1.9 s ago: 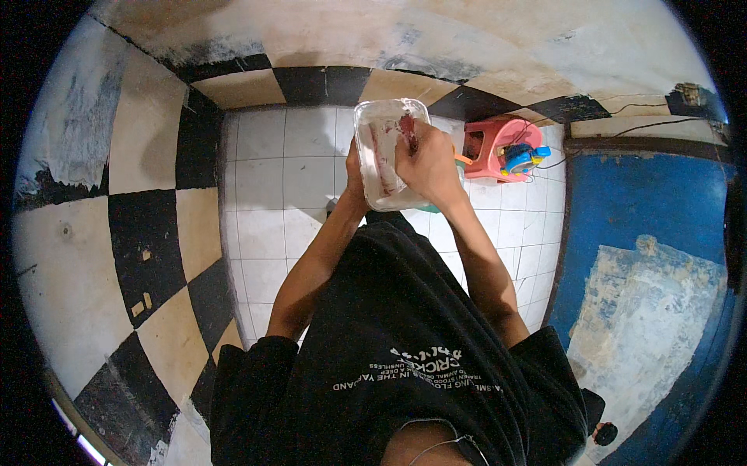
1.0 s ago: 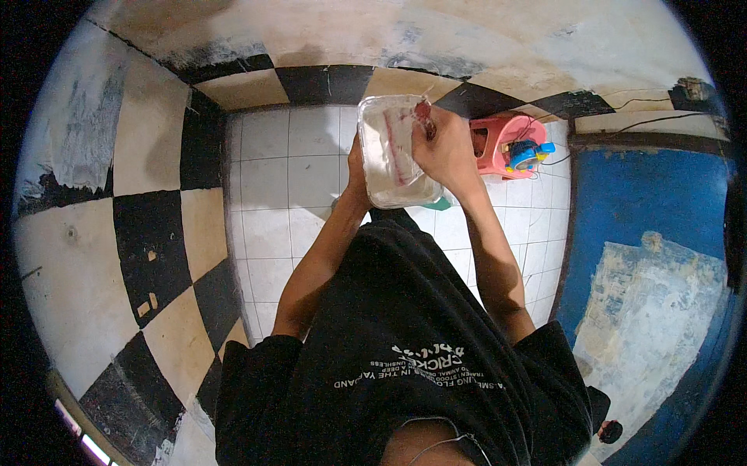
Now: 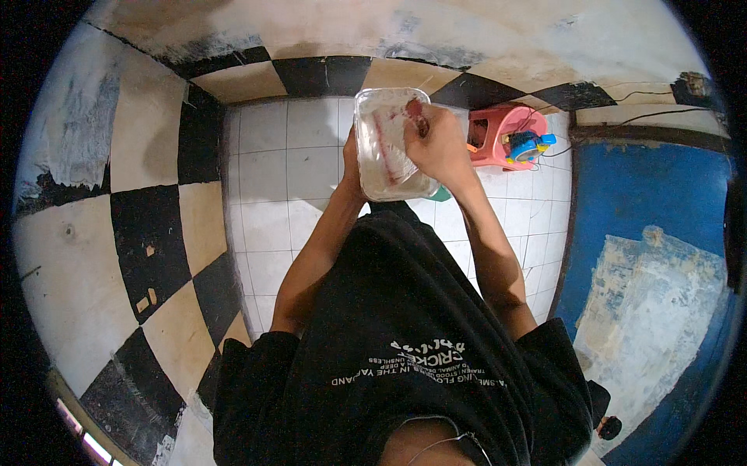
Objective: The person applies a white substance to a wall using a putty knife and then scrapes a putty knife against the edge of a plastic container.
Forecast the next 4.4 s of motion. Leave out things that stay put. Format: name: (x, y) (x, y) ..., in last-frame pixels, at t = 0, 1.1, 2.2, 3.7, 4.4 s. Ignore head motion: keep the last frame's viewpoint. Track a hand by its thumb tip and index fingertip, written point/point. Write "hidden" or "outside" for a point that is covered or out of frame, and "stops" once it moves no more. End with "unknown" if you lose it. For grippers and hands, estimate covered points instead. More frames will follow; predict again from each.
clear plastic container of white putty: (396, 144) (391, 144) (391, 142) (393, 132) (375, 79)
red-handled putty knife: (403, 134) (402, 131) (396, 134) (401, 114) (377, 64)
left hand: (361, 122)/(387, 110) (353, 122)/(387, 114) (356, 121)/(386, 107) (354, 110)/(386, 101) (340, 57)/(371, 49)
right hand: (409, 122)/(416, 127) (411, 121)/(415, 122) (407, 124)/(410, 121) (409, 100)/(414, 103) (383, 58)/(384, 56)

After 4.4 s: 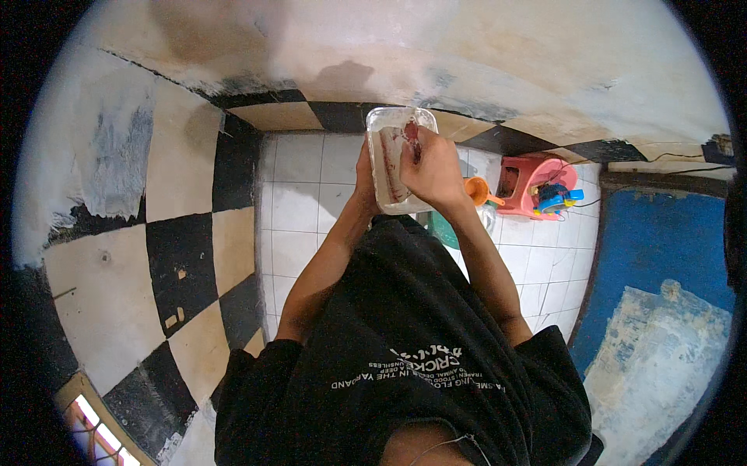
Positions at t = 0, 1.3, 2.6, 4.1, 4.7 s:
clear plastic container of white putty: (403, 160) (330, 124) (312, 116) (319, 121) (324, 134)
red-handled putty knife: (404, 150) (323, 100) (317, 99) (327, 96) (310, 114)
left hand: (370, 134)/(401, 126) (294, 100)/(331, 92) (282, 92)/(324, 87) (289, 103)/(324, 91) (294, 112)/(328, 104)
right hand: (410, 146)/(412, 141) (329, 98)/(334, 86) (320, 105)/(328, 96) (327, 103)/(337, 95) (316, 113)/(323, 108)

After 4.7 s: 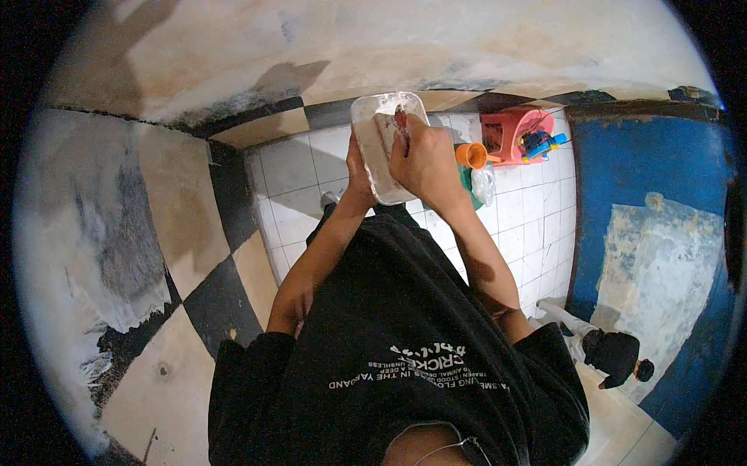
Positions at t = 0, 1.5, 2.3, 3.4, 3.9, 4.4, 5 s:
right hand: (404, 132)/(406, 125) (385, 162)/(391, 154) (407, 127)/(409, 118) (405, 128)/(409, 127) (412, 126)/(412, 121) (392, 134)/(396, 128) (388, 134)/(392, 128)

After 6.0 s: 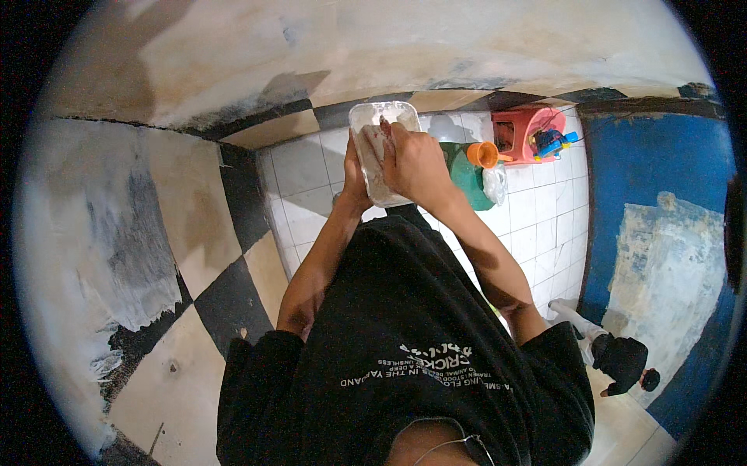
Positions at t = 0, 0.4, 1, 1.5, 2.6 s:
red-handled putty knife: (381, 139) (410, 137) (412, 132) (406, 133) (398, 133)
right hand: (393, 140)/(397, 136) (418, 127)/(421, 124) (420, 124)/(421, 118) (419, 122)/(419, 117) (408, 135)/(408, 126)

